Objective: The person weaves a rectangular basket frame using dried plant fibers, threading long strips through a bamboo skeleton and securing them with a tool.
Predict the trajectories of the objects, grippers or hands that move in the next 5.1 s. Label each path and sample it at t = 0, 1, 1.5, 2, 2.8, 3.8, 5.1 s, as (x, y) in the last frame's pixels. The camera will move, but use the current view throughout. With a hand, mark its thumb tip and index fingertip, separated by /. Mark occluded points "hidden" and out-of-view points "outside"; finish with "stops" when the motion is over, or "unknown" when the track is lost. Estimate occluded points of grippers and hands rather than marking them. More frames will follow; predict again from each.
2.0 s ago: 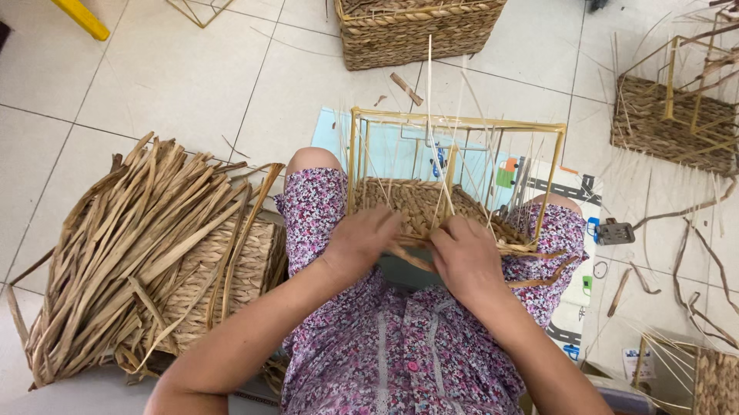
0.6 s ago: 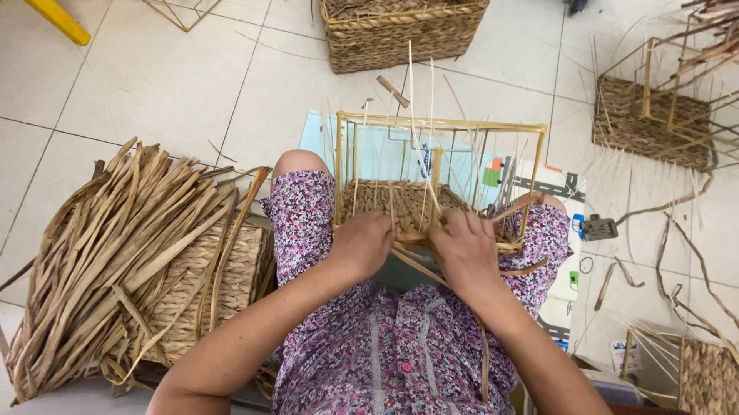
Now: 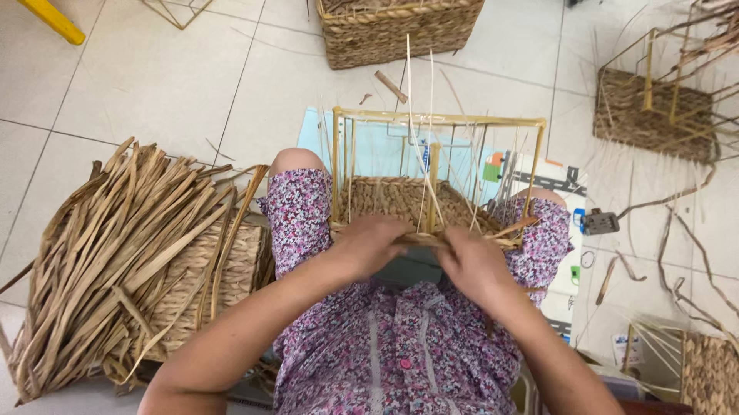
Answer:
rectangular basket frame with woven base: (430, 184) (429, 181) (437, 179) (442, 175) stops
curved brown dried fiber strip: (210, 259) (210, 259) (210, 259) (215, 229) (199, 265) (127, 241) (123, 248)
left hand: (402, 250)/(407, 240) (402, 229)/(405, 231) (420, 230)/(417, 226) (227, 262)/(209, 253) (216, 297)/(213, 296) (201, 268)/(198, 269) (237, 250)/(236, 234)
right hand: (436, 254)/(446, 248) (455, 236)/(464, 202) (483, 281)/(486, 270) (563, 286)/(577, 259) (537, 284)/(547, 255) (537, 286)/(546, 258) (514, 214)/(507, 201)

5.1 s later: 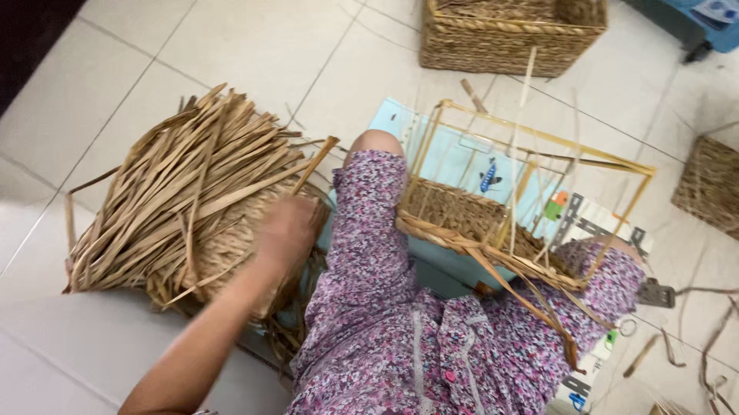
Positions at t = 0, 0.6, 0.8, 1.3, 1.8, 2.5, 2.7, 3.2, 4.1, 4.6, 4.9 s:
rectangular basket frame with woven base: (508, 202) (495, 206) (492, 208) (492, 205) (483, 202) stops
left hand: (298, 222)/(301, 207) (465, 263)/(472, 254) (461, 272)/(463, 266) (476, 242)/(473, 231) (477, 247)/(473, 240) (473, 243)/(476, 239) (473, 248)/(470, 245) (492, 269)/(490, 263) (490, 253)/(496, 246) (501, 256)/(508, 251) (500, 267)/(496, 258)
right hand: (589, 257)/(585, 244) (490, 261)/(486, 245) (473, 257)/(475, 249) (488, 292)/(501, 283) (504, 252)/(504, 242) (498, 228)/(506, 201) (511, 276)/(512, 273) (538, 305)/(539, 303) (506, 246)/(497, 235) (561, 291)/(593, 257) (541, 279)/(549, 258)

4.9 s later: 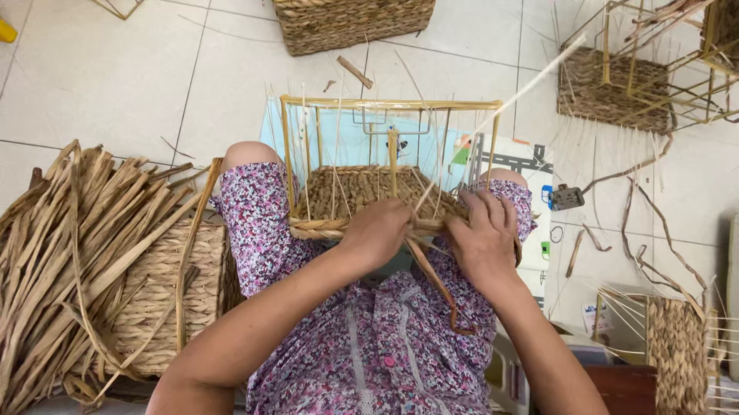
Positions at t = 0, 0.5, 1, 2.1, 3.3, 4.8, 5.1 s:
rectangular basket frame with woven base: (387, 171) (386, 175) (382, 174) (379, 173) (373, 173) stops
left hand: (411, 234)/(406, 226) (420, 222)/(426, 216) (421, 226)/(420, 220) (425, 234)/(413, 234) (427, 235)/(426, 229) (454, 217)/(454, 212) (462, 236)/(459, 226)
right hand: (449, 234)/(449, 212) (436, 260)/(448, 247) (430, 221)/(429, 228) (444, 232)/(448, 215) (428, 202)/(425, 188) (517, 252)/(523, 245) (482, 233)/(482, 227)

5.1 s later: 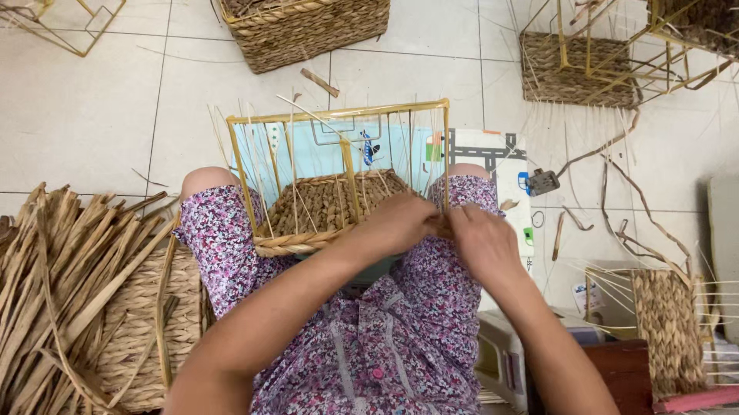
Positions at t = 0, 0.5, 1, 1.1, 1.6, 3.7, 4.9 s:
rectangular basket frame with woven base: (343, 179) (342, 182) (339, 176) (341, 175) (374, 156) (327, 189) (319, 179)
long golden dried fiber strip: (162, 300) (162, 300) (162, 300) (162, 300) (162, 300) (497, 256) (445, 263)
left hand: (436, 232)/(433, 222) (420, 225)/(426, 219) (419, 228)/(423, 222) (434, 228)/(431, 213) (209, 219)/(214, 212) (344, 269)/(341, 256) (404, 246)/(405, 240)
right hand: (455, 226)/(455, 220) (446, 218)/(445, 213) (443, 223)/(446, 204) (443, 223)/(448, 217) (469, 204)/(483, 203) (583, 235)/(595, 208) (428, 232)/(423, 218)

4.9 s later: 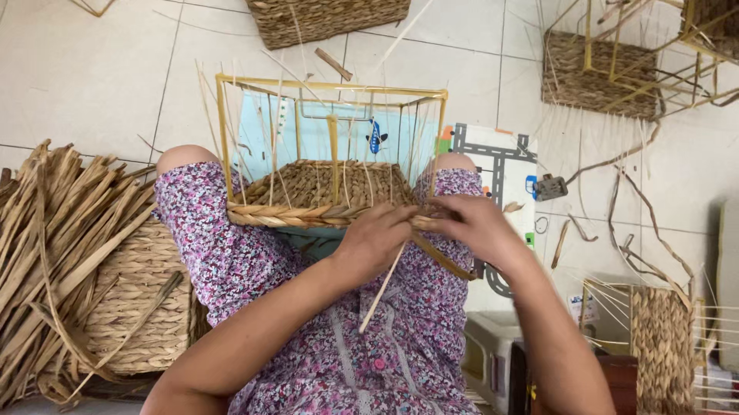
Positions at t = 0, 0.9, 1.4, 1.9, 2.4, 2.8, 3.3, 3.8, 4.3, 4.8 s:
rectangular basket frame with woven base: (329, 161) (332, 166) (333, 162) (337, 164) (337, 160) (339, 161) (337, 165) (324, 165) (395, 176) (363, 180)
long golden dried fiber strip: (445, 259) (450, 234) (467, 260) (465, 255) (477, 262) (480, 266) (489, 311) (475, 200) (467, 237) (462, 232)
left hand: (408, 235)/(409, 230) (425, 220)/(413, 209) (424, 215)/(426, 208) (425, 212)/(423, 213) (427, 205)/(422, 203) (456, 220)/(452, 212) (449, 216)/(442, 210) (439, 224)/(431, 211) (301, 208)/(302, 201) (263, 222)/(267, 214)
right hand: (432, 224)/(428, 211) (444, 202)/(451, 201) (468, 202)/(480, 190) (432, 152)/(440, 144) (493, 209)/(494, 205) (564, 232)/(548, 228) (459, 225)/(461, 221) (453, 225)/(460, 215) (409, 251)/(409, 244) (338, 233)/(337, 223)

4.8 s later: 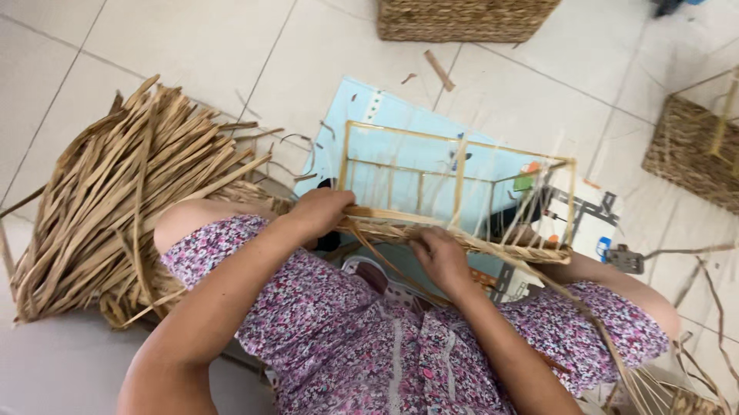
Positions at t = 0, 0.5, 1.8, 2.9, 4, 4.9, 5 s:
rectangular basket frame with woven base: (453, 198) (459, 191) (461, 198) (457, 209) (455, 216) (451, 209) (452, 209)
long golden dried fiber strip: (531, 271) (526, 240) (516, 305) (502, 335) (546, 368) stops
left hand: (341, 215)/(346, 207) (353, 226)/(353, 219) (361, 222)/(360, 216) (352, 205)/(355, 191) (358, 225)/(361, 219) (360, 219)/(363, 210) (363, 215)/(362, 214)
right hand: (413, 246)/(414, 234) (369, 212)/(372, 208) (366, 241)/(372, 233) (379, 260)/(383, 249) (365, 258)/(361, 249) (393, 219)/(401, 198) (429, 213)/(431, 195)

